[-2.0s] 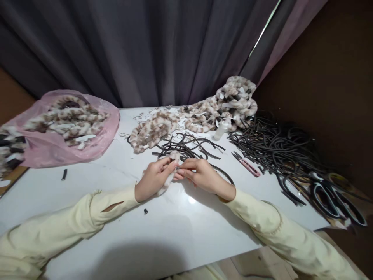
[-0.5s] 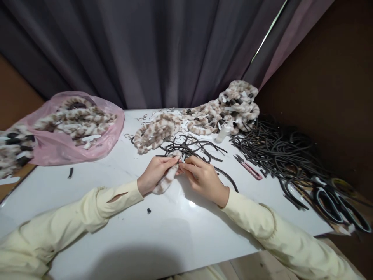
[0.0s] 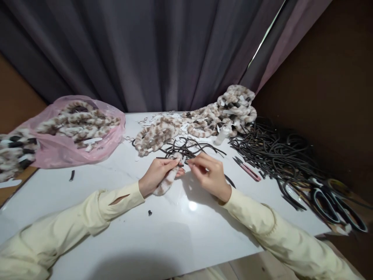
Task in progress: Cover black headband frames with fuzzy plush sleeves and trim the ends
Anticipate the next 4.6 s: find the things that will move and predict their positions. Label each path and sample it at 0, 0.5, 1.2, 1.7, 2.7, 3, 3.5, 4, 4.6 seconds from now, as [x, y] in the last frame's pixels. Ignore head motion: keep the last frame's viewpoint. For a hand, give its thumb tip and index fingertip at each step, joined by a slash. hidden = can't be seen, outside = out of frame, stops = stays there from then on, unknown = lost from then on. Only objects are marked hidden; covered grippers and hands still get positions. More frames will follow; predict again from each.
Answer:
small translucent glue bottle: [222, 136] [215, 142] [205, 150] [198, 157] [198, 157] [198, 157] [201, 156] [199, 156] [201, 154]
left hand: [182, 160]/[183, 166] [182, 160]/[184, 166] [177, 153]/[178, 159] [179, 155]/[179, 161] stops

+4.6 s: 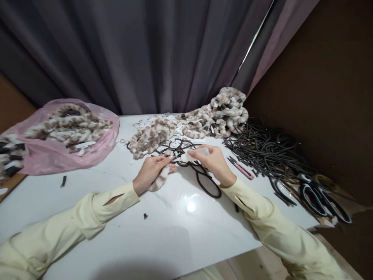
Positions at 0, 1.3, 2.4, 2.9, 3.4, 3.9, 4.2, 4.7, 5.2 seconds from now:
fuzzy white and brown headband: [161, 177] [161, 176] [161, 176] [161, 176] [158, 170] [158, 171] [160, 172] [160, 172] [164, 160]
small translucent glue bottle: [195, 155] [195, 155] [195, 156] [205, 147] [224, 124] [222, 126] [223, 127] [221, 134] [218, 137]
left hand: [175, 157]/[174, 162] [174, 156]/[173, 162] [174, 157]/[173, 162] [173, 156]/[172, 161] [168, 149]/[170, 152] [171, 150]/[171, 155] [173, 153]/[169, 154] [172, 150]/[170, 154] [170, 142]/[169, 146]
right hand: [187, 151]/[194, 155] [189, 152]/[194, 156] [189, 152]/[193, 156] [203, 142]/[206, 147] [223, 131]/[220, 129] [226, 126]/[215, 129] [223, 129]/[217, 128] [212, 140]/[217, 136] [189, 164]/[186, 159]

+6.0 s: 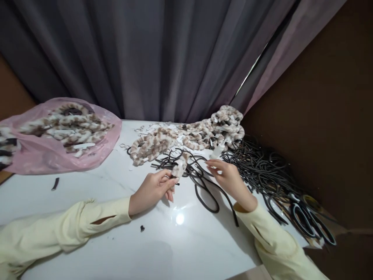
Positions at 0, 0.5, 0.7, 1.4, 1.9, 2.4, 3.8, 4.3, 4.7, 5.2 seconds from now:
fuzzy white and brown headband: [181, 165] [185, 167] [184, 167] [182, 172] [185, 177] [184, 177] [179, 169] [178, 171] [178, 170] [175, 168]
pink thread snips: hidden [235, 181] [233, 177] [199, 205] [189, 201] [191, 201] [201, 198] [192, 197] [189, 196] [184, 194]
left hand: [179, 179]/[173, 184] [181, 188]/[175, 193] [182, 186]/[176, 192] [177, 175]/[175, 184] [179, 179]/[177, 191] [181, 182]/[180, 190] [183, 177]/[179, 178] [184, 179]/[181, 181] [183, 180]/[179, 181] [181, 174]/[180, 180]
right hand: [209, 167]/[201, 166] [234, 180]/[233, 182] [236, 176]/[234, 180] [193, 208]/[194, 201] [187, 209]/[183, 201] [190, 207]/[186, 200] [195, 204]/[194, 196] [190, 203]/[187, 195] [188, 202]/[185, 196] [185, 200]/[181, 196]

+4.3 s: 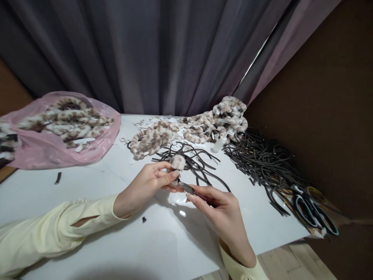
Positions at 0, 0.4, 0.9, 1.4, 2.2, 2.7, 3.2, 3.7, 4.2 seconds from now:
fuzzy white and brown headband: [178, 164] [177, 164] [174, 162] [172, 158] [167, 153] [164, 152] stops
pink thread snips: [192, 191] [188, 190] [184, 188] [182, 181] [172, 170] [173, 169] [174, 166] [182, 164] [177, 167]
left hand: [183, 172]/[180, 175] [183, 173]/[179, 175] [180, 168]/[179, 174] [177, 159]/[182, 167] [173, 153]/[176, 162] [172, 155]/[171, 162] [172, 150]/[171, 157] [172, 150]/[174, 157] [170, 152]/[175, 158]
right hand: [190, 197]/[187, 189] [188, 196]/[185, 189] [185, 193]/[181, 190] [183, 186]/[181, 189] [177, 176]/[171, 169] [174, 173]/[169, 171] [172, 169]/[172, 173] [179, 168]/[181, 169] [176, 171]/[175, 169]

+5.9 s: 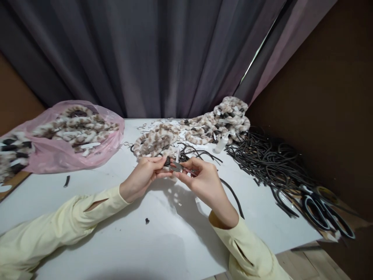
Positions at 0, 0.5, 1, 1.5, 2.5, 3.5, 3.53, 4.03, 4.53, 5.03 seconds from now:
fuzzy white and brown headband: [166, 156] [167, 154] [166, 153] [166, 152] [166, 154] [165, 154] [165, 154] [150, 167] [154, 157] [151, 161]
pink thread snips: [181, 169] [182, 166] [181, 165] [183, 164] [178, 167] [176, 167] [176, 167] [238, 185] [252, 197] [255, 194]
left hand: [170, 157]/[175, 163] [170, 154]/[175, 159] [170, 152]/[175, 156] [168, 150]/[173, 157] [169, 154]/[174, 158] [170, 154]/[173, 160] [170, 153]/[172, 159] [143, 160]/[144, 161] [163, 170]/[160, 173] [164, 172]/[161, 173]
right hand: [177, 172]/[181, 172] [179, 169]/[182, 170] [176, 168]/[181, 168] [178, 168]/[182, 168] [176, 171]/[179, 172] [176, 170]/[177, 171] [176, 170]/[176, 171] [227, 186]/[229, 185] [243, 194]/[243, 193] [247, 191]/[246, 192]

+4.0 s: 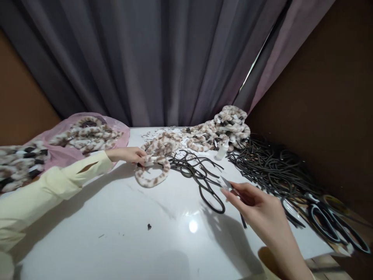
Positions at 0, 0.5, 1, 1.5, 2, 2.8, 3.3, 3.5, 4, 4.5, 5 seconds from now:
fuzzy white and brown headband: [152, 173] [157, 164] [153, 167] [152, 167] [151, 168] [150, 169] [156, 189] [155, 196] [154, 191] [157, 190] [159, 187]
pink thread snips: [235, 191] [253, 204] [255, 201] [255, 203] [255, 189] [258, 195] [261, 198] stops
long black strip: [224, 187] [224, 187] [224, 187] [224, 187] [224, 187] [224, 194] [218, 196] [207, 212] [224, 203] [217, 195] [217, 195]
left hand: [146, 166]/[147, 167] [165, 176]/[162, 178] [165, 178]/[163, 179] [166, 177]/[164, 180] [170, 184]/[165, 180] [166, 180]/[165, 180] [170, 182]/[167, 184] [170, 190]/[168, 191] [170, 185]/[167, 189] [170, 189]/[167, 191] [173, 192]/[171, 199]
right hand: [225, 192]/[228, 191] [243, 201]/[244, 201] [248, 198]/[248, 200] [250, 198]/[252, 197] [249, 189]/[250, 186] [210, 155]/[207, 157] [193, 174]/[191, 171] [179, 194]/[177, 192] [181, 192]/[169, 187] [174, 200]/[169, 200] [176, 190]/[175, 193]

